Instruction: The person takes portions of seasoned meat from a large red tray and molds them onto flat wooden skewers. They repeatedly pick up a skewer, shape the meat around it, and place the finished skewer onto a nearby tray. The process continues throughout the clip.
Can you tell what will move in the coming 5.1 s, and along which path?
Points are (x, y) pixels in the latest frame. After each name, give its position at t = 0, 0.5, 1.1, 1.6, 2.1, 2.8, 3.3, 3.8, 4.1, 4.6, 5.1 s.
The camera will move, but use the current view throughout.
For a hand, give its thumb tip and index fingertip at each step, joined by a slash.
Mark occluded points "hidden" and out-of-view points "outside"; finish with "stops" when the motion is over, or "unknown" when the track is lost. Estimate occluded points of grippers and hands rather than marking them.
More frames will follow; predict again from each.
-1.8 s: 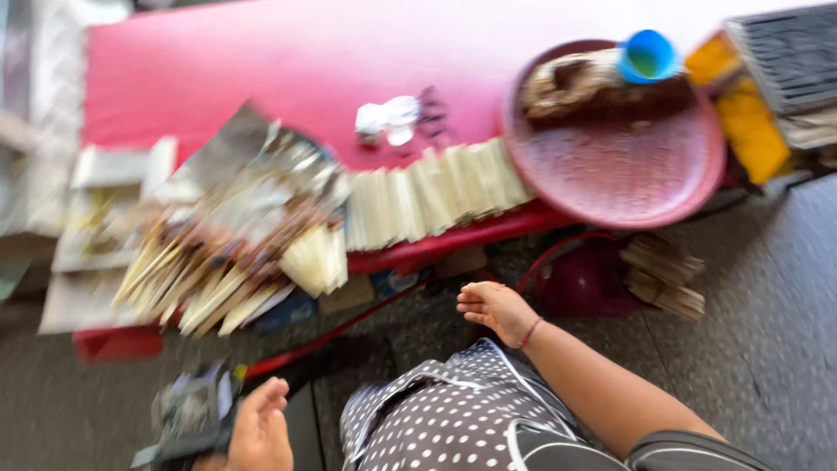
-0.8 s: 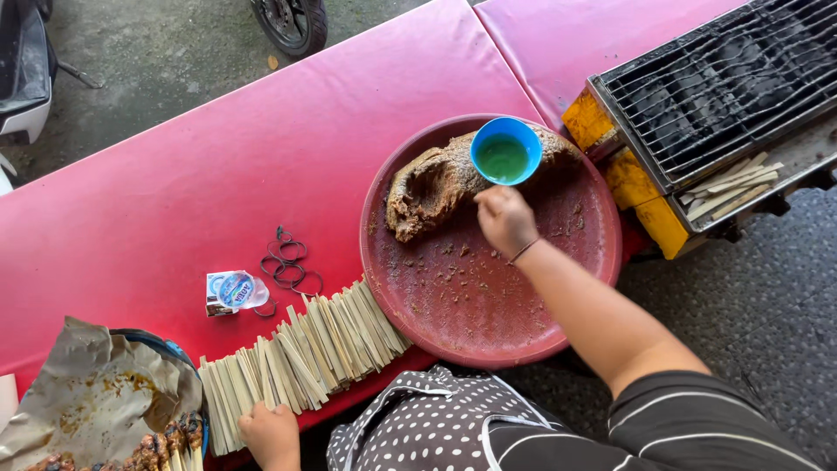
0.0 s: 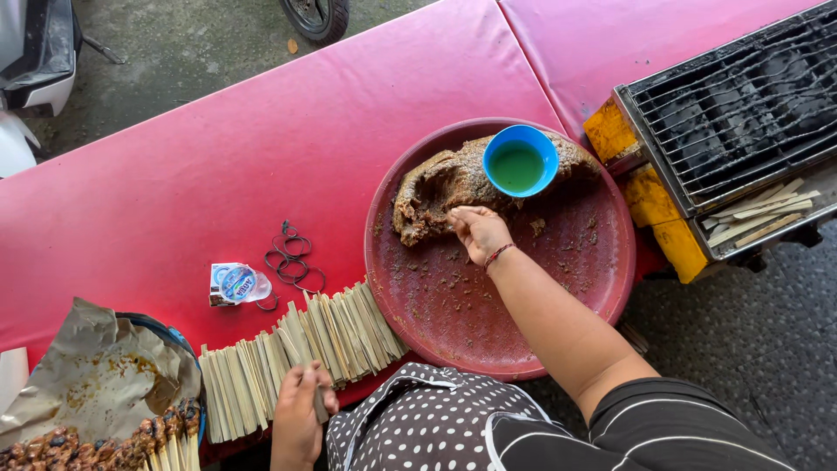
flat wooden meat skewer: (307, 373) (447, 320) (445, 315) (439, 321) (452, 314) (441, 304) (395, 326) stops
flat wooden meat skewer: hidden hidden hidden hidden hidden hidden hidden (314, 336) (293, 351) (389, 323) (444, 334)
left hand: (307, 372)/(321, 363) (439, 353)/(452, 340) (433, 329)/(429, 353) (428, 341)/(435, 360) (445, 341)/(450, 351) (432, 334)/(441, 336) (321, 342)/(309, 337) (332, 353)/(323, 354) (310, 366)/(308, 364) (390, 354)/(401, 346) (448, 354)/(462, 375)
right hand: (454, 209)/(456, 208) (437, 251)/(431, 244) (460, 252)/(457, 284) (477, 244)/(435, 280) (490, 235)/(418, 257) (459, 246)/(438, 271) (442, 253)/(443, 251) (437, 237)/(443, 222) (438, 248)/(438, 246) (431, 260)/(435, 275) (455, 250)/(451, 287)

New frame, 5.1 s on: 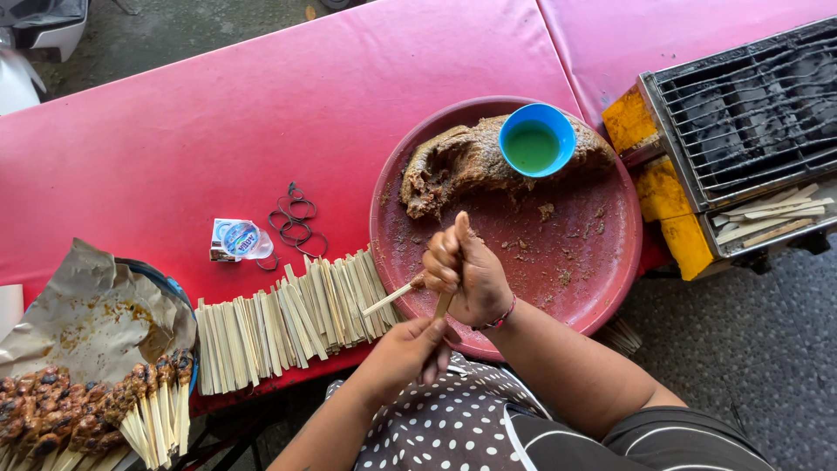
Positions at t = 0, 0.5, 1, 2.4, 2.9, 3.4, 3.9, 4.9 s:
flat wooden meat skewer: (443, 302) (444, 307) (449, 299) (394, 280) stops
flat wooden meat skewer: hidden hidden hidden (307, 310) (297, 290) (435, 292) (443, 303) (450, 297)
left hand: (445, 322)/(457, 344) (448, 322)/(454, 345) (447, 327)/(457, 343) (319, 327)/(310, 323) (306, 313)/(306, 309) (430, 296)/(448, 327) (439, 305)/(448, 334) (441, 306)/(440, 331)
right hand: (464, 216)/(457, 253) (471, 212)/(464, 264) (470, 220)/(446, 264) (445, 242)/(441, 236) (483, 200)/(484, 222) (455, 204)/(457, 248) (481, 212)/(471, 263) (498, 220)/(447, 244)

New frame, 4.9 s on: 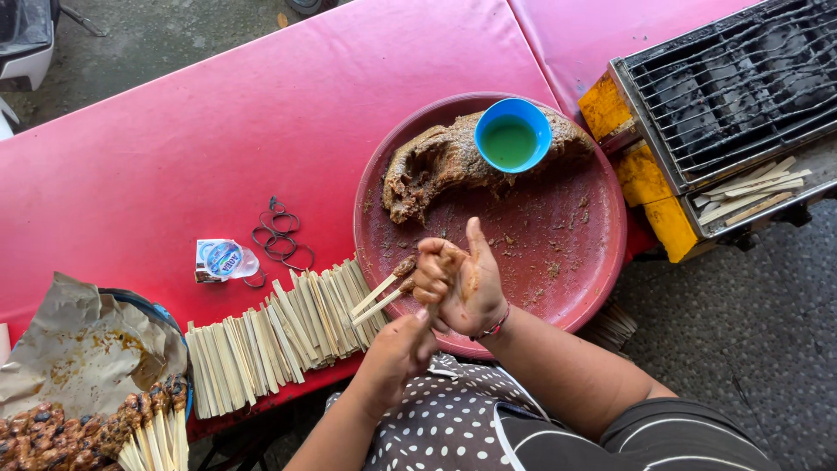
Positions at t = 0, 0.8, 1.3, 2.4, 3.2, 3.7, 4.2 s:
flat wooden meat skewer: (435, 301) (402, 272) (368, 281) stops
flat wooden meat skewer: hidden hidden hidden (309, 319) (421, 297) (429, 294) (410, 294)
left hand: (427, 311)/(427, 337) (401, 305)/(407, 296) (336, 294)/(336, 293) (313, 320)/(328, 306) (420, 304)/(427, 313) (429, 315)/(437, 322) (409, 310)/(423, 317)
right hand: (476, 220)/(425, 249) (460, 184)/(464, 214) (432, 216)/(429, 198) (461, 194)/(461, 210) (442, 213)/(423, 252) (469, 211)/(418, 235) (410, 238)/(401, 261)

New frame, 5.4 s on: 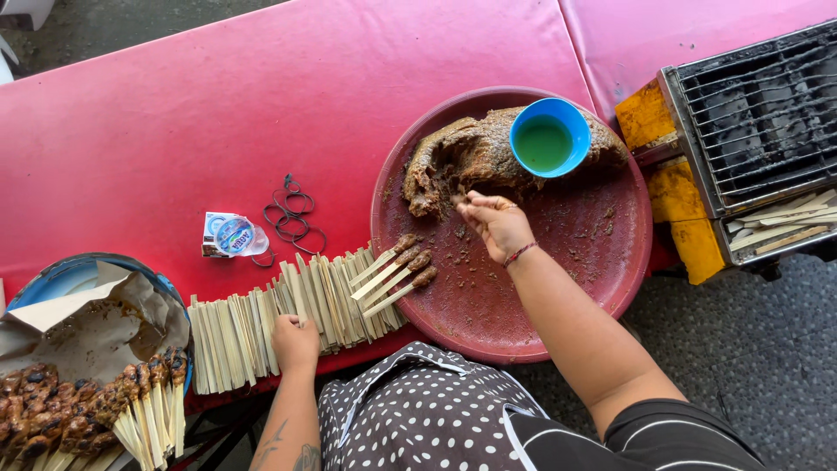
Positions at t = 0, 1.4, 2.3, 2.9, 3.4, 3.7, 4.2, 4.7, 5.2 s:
flat wooden meat skewer: (293, 304) (439, 314) (458, 305) (442, 270) (390, 245) stops
flat wooden meat skewer: hidden hidden hidden hidden hidden hidden (295, 294) (376, 317) (355, 358)
left hand: (305, 326)/(299, 324) (433, 316)/(439, 347) (457, 323)/(452, 350) (432, 303)/(440, 297) (380, 264)/(369, 253) (301, 291)/(297, 290) (307, 320)/(294, 312) (362, 302)/(372, 292) (358, 370)/(377, 391)
right hand: (465, 206)/(471, 203) (461, 226)/(460, 275) (506, 219)/(452, 255) (505, 205)/(448, 228) (517, 182)/(527, 184) (443, 218)/(443, 197) (491, 229)/(496, 243) (448, 231)/(439, 234) (309, 284)/(332, 335)

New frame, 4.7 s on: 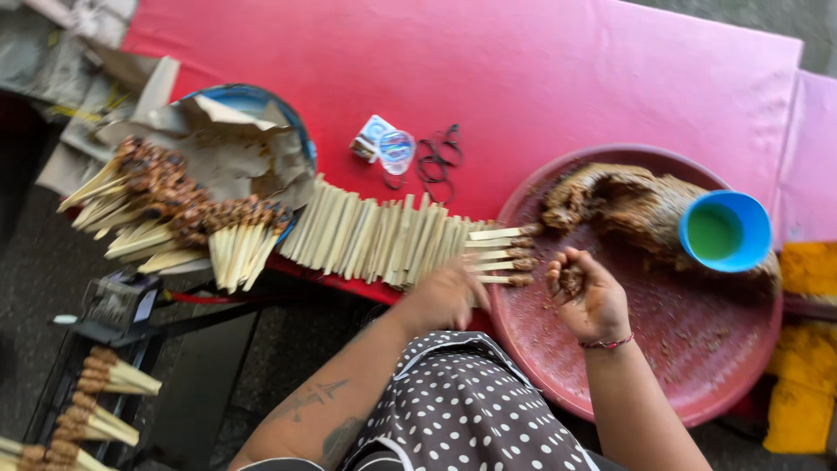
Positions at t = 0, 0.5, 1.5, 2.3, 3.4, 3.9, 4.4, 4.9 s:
flat wooden meat skewer: (467, 288) (458, 308) (218, 421) (429, 336) (502, 227) hidden hidden hidden
bunch of raw meat skewers: hidden hidden hidden hidden hidden (504, 255) (521, 267) (441, 273)
left hand: (467, 268)/(475, 265) (454, 319)/(455, 346) (209, 431)/(219, 450) (403, 356)/(412, 355) (493, 241)/(477, 240) (493, 255)/(480, 265) (501, 290)/(494, 295) (343, 269)/(387, 278)
right hand: (577, 256)/(567, 254) (487, 223)/(474, 276) (203, 381)/(132, 402) (506, 330)/(461, 320) (649, 360)/(639, 353) (643, 358)/(636, 352) (610, 305)/(590, 300) (479, 218)/(404, 226)

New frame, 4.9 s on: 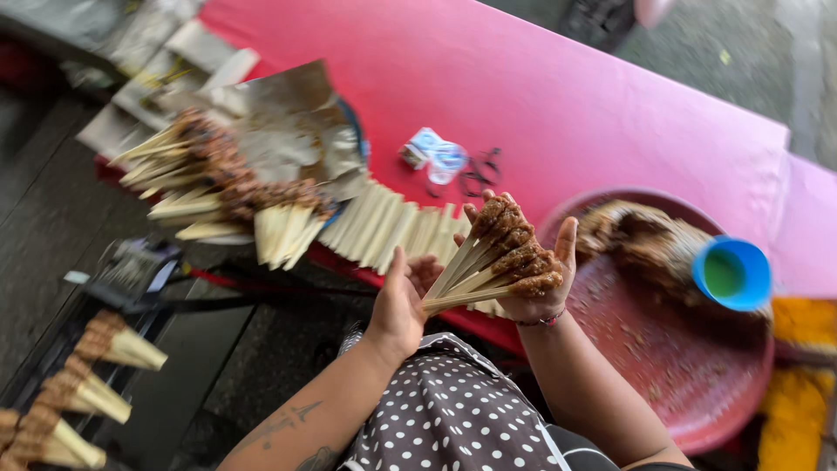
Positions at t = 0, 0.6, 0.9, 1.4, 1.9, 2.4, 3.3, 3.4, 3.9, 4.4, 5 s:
flat wooden meat skewer: hidden hidden hidden hidden hidden hidden hidden hidden hidden (385, 215) (596, 299)
bunch of raw meat skewers: (494, 262) (104, 356) (16, 379) (40, 376) (61, 359) hidden hidden hidden hidden hidden hidden
left hand: (401, 248)/(437, 263) (96, 432)/(125, 433) (1, 415)/(41, 398) outside/(34, 346) outside/(54, 323) outside (396, 273)/(396, 261) (398, 261)/(391, 235) (376, 245)/(374, 244) (385, 226)/(379, 217) (591, 310)/(587, 334)
right hand: (541, 214)/(477, 210) (106, 281)/outside (28, 283)/outside (384, 304)/(359, 305) (411, 333)/(383, 332) (379, 319)/(366, 322) (579, 261)/(589, 253) (572, 256)/(576, 246) (594, 292)/(601, 308) (625, 282)/(616, 272) (688, 240)/(664, 269)

